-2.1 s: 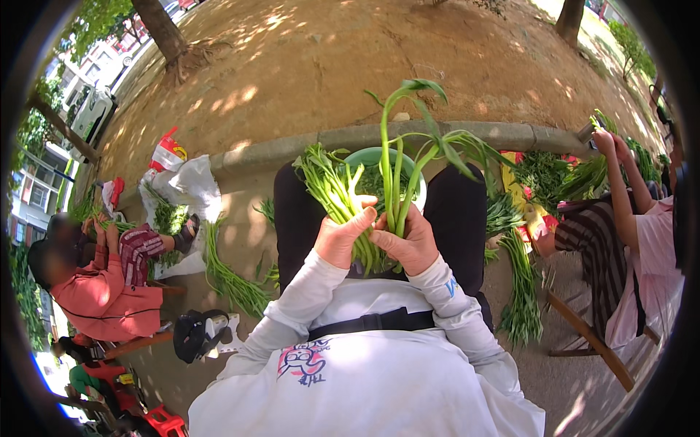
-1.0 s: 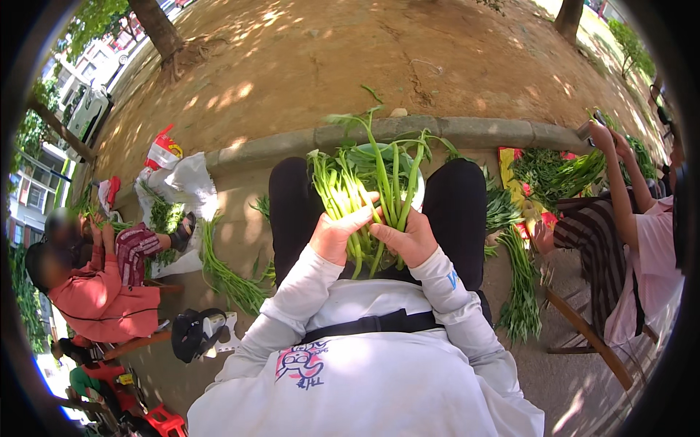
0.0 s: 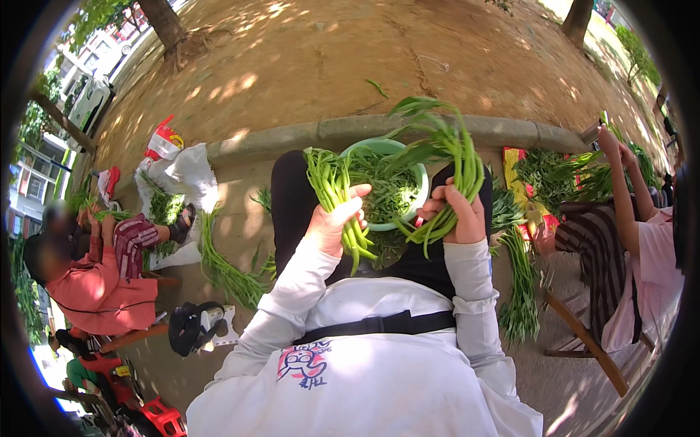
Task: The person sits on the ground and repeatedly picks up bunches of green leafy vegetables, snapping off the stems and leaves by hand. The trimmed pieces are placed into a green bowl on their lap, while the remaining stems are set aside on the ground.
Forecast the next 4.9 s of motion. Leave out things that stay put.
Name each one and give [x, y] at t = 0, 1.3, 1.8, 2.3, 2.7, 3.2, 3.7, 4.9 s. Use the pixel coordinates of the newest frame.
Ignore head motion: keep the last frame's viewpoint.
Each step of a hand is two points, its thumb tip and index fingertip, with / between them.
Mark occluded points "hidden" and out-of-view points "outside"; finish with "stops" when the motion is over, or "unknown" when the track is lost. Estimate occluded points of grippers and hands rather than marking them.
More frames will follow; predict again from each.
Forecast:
bunch of water spinach stalks: [337, 197] [397, 196] [394, 191] [393, 189] [388, 198] [383, 199] [439, 189] [457, 182]
left hand: [359, 202]/[364, 188] [374, 212]/[373, 202] [361, 199]/[356, 191] [367, 197]/[373, 186] [377, 208]/[386, 197] [377, 210]/[382, 202] [355, 201]/[358, 194] [338, 190]/[342, 183]
right hand: [454, 187]/[451, 179] [402, 219]/[400, 212] [400, 223]/[397, 223] [383, 221]/[385, 205] [384, 224]/[378, 200] [376, 231]/[376, 201] [429, 199]/[428, 192] [447, 193]/[443, 183]

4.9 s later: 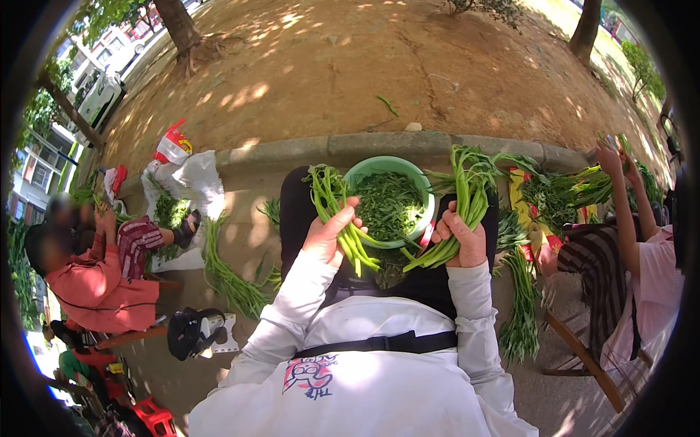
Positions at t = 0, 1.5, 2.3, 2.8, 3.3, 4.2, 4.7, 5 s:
bunch of water spinach stalks: [466, 205] [412, 216] [425, 215] [441, 210] [446, 206] [515, 169] [397, 209] [398, 206]
left hand: [350, 209]/[354, 201] [373, 209]/[367, 207] [345, 202]/[343, 187] [335, 204]/[330, 187] [351, 216]/[344, 196] [345, 199]/[350, 192] [373, 219]/[371, 203] [368, 218]/[367, 205]
right hand: [456, 217]/[452, 206] [405, 248]/[404, 241] [416, 240]/[414, 235] [433, 231]/[428, 228] [438, 225]/[432, 225] [494, 174]/[490, 157] [387, 234]/[383, 216] [395, 228]/[392, 213]

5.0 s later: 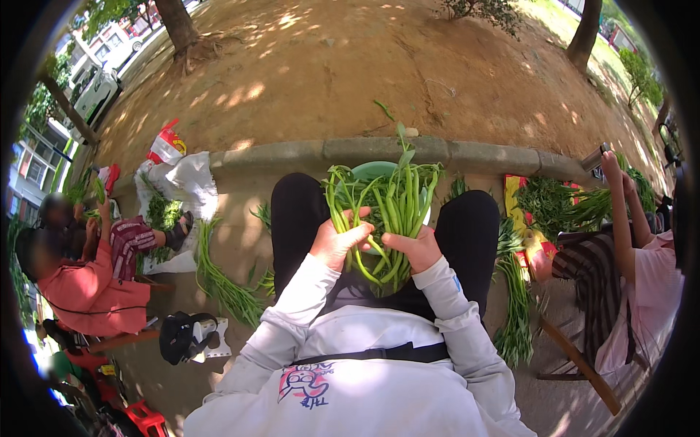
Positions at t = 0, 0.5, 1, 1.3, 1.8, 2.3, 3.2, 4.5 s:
bunch of water spinach stalks: [396, 213] [426, 210] [446, 201] [477, 205] [389, 221] [456, 202] [430, 210] [468, 200]
left hand: [365, 225]/[363, 211] [364, 227]/[362, 213] [351, 216]/[353, 212] [342, 212]/[351, 208] [367, 222]/[376, 216] [334, 207]/[357, 205] [340, 211]/[354, 211] [338, 201]/[351, 192]
right hand: [392, 235]/[389, 220] [410, 230]/[407, 219] [438, 216]/[434, 208] [469, 205]/[464, 201] [376, 242]/[375, 230] [444, 208]/[441, 202] [423, 216]/[418, 211] [460, 195]/[451, 191]

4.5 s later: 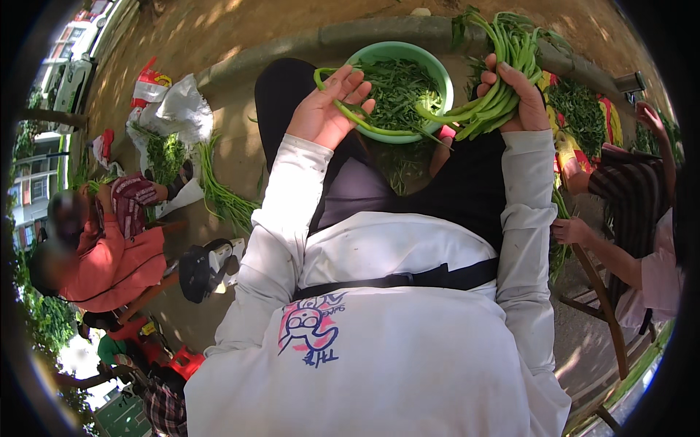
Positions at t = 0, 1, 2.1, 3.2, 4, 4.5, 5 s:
bunch of water spinach stalks: [509, 76] [466, 84] [477, 68] [501, 69] [485, 67] [490, 68] [406, 77]
left hand: [336, 81]/[352, 69] [391, 108]/[399, 102] [380, 103]/[374, 82] [388, 67]/[389, 57] [390, 106]/[398, 76] [370, 88]/[372, 88] [418, 84]/[424, 68]
right hand: [498, 68]/[485, 63] [463, 63]/[451, 62] [470, 57]/[468, 51] [496, 51]/[494, 48] [477, 57]/[474, 50] [479, 57]/[478, 51] [396, 122]/[387, 91]

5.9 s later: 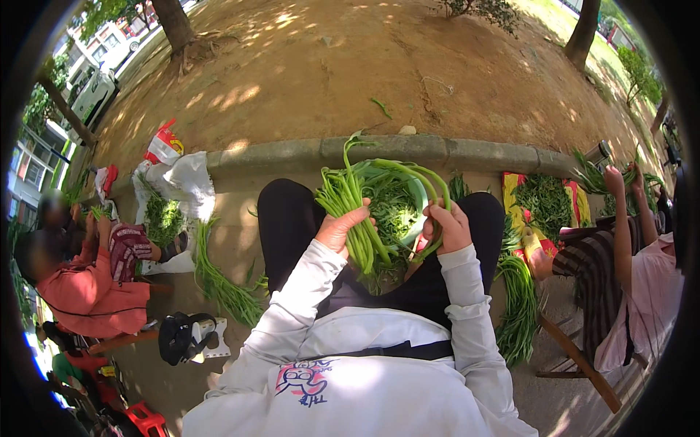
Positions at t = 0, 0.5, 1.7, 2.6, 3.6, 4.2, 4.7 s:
bunch of water spinach stalks: [352, 208] [361, 210] [365, 217] [368, 221] [368, 218] [435, 187] [375, 216]
left hand: [367, 210]/[367, 200] [373, 215]/[376, 203] [373, 220]/[375, 209] [379, 225]/[380, 213] [363, 218]/[369, 208] [360, 226]/[364, 214] [365, 221]/[366, 207]
right hand: [437, 207]/[435, 204] [374, 238]/[382, 222] [393, 234]/[392, 223] [377, 245]/[376, 228] [368, 245]/[371, 222] [466, 200]/[461, 197] [382, 239]/[377, 220]

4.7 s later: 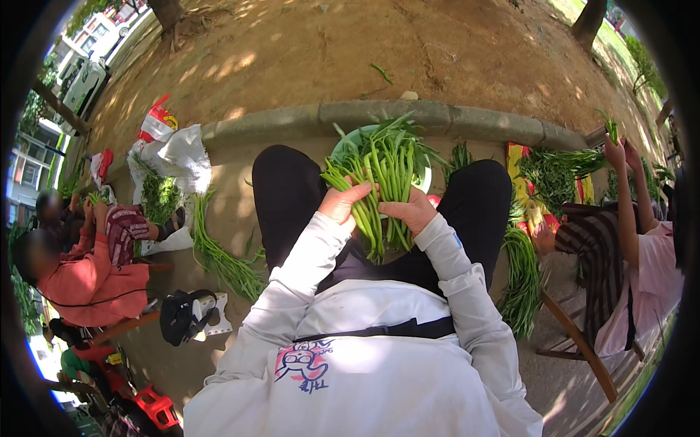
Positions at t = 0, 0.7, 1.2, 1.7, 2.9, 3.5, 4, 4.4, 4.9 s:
bunch of water spinach stalks: [377, 180] [426, 172] [378, 178] [405, 181] [347, 187] [450, 139] [522, 140] [469, 215] [473, 203]
left hand: [367, 186]/[368, 171] [357, 181]/[363, 177] [351, 171]/[371, 167] [354, 175]/[382, 178] [346, 163]/[352, 158] [448, 105]/[457, 115] [483, 220]/[492, 204] [474, 213]/[482, 208] [474, 211]/[480, 209]
right hand: [385, 204]/[380, 184] [423, 189]/[417, 178] [368, 212]/[370, 180] [399, 205]/[393, 191] [345, 241]/[367, 193] [451, 178]/[452, 148] [539, 148]/[542, 137] [472, 244]/[479, 235] [473, 224]/[482, 213]

